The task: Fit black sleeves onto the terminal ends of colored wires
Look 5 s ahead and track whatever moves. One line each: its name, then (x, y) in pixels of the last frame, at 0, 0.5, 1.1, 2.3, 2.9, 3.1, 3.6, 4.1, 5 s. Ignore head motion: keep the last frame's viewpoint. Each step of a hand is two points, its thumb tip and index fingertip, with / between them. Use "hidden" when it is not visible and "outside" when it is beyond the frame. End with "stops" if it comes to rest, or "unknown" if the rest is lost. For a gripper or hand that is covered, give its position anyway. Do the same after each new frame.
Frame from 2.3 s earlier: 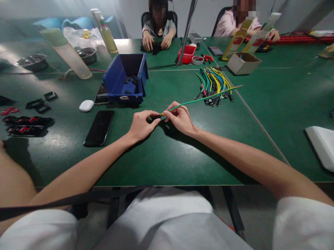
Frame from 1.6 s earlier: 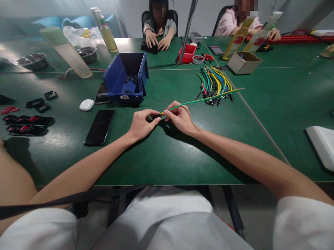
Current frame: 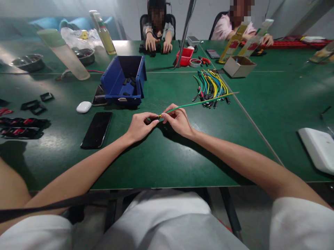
green and yellow wire: (198, 103) (200, 104) (201, 108) (196, 109) (196, 109) stops
right hand: (160, 114)/(163, 118) (160, 115)/(164, 117) (160, 115)/(165, 116) (159, 117)/(161, 118) (159, 116)/(162, 118) (162, 114)/(167, 114) stops

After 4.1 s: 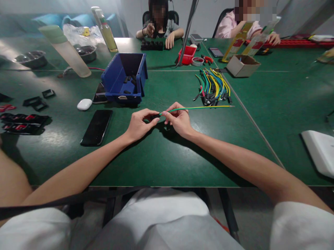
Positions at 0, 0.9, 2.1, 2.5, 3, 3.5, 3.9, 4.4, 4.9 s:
green and yellow wire: (194, 108) (193, 109) (192, 107) (191, 107) (191, 107) (190, 106) (190, 104) (183, 101) (182, 99)
black sleeve: (154, 116) (156, 114) (157, 115) (158, 116) (159, 115) (159, 115) (160, 114) stops

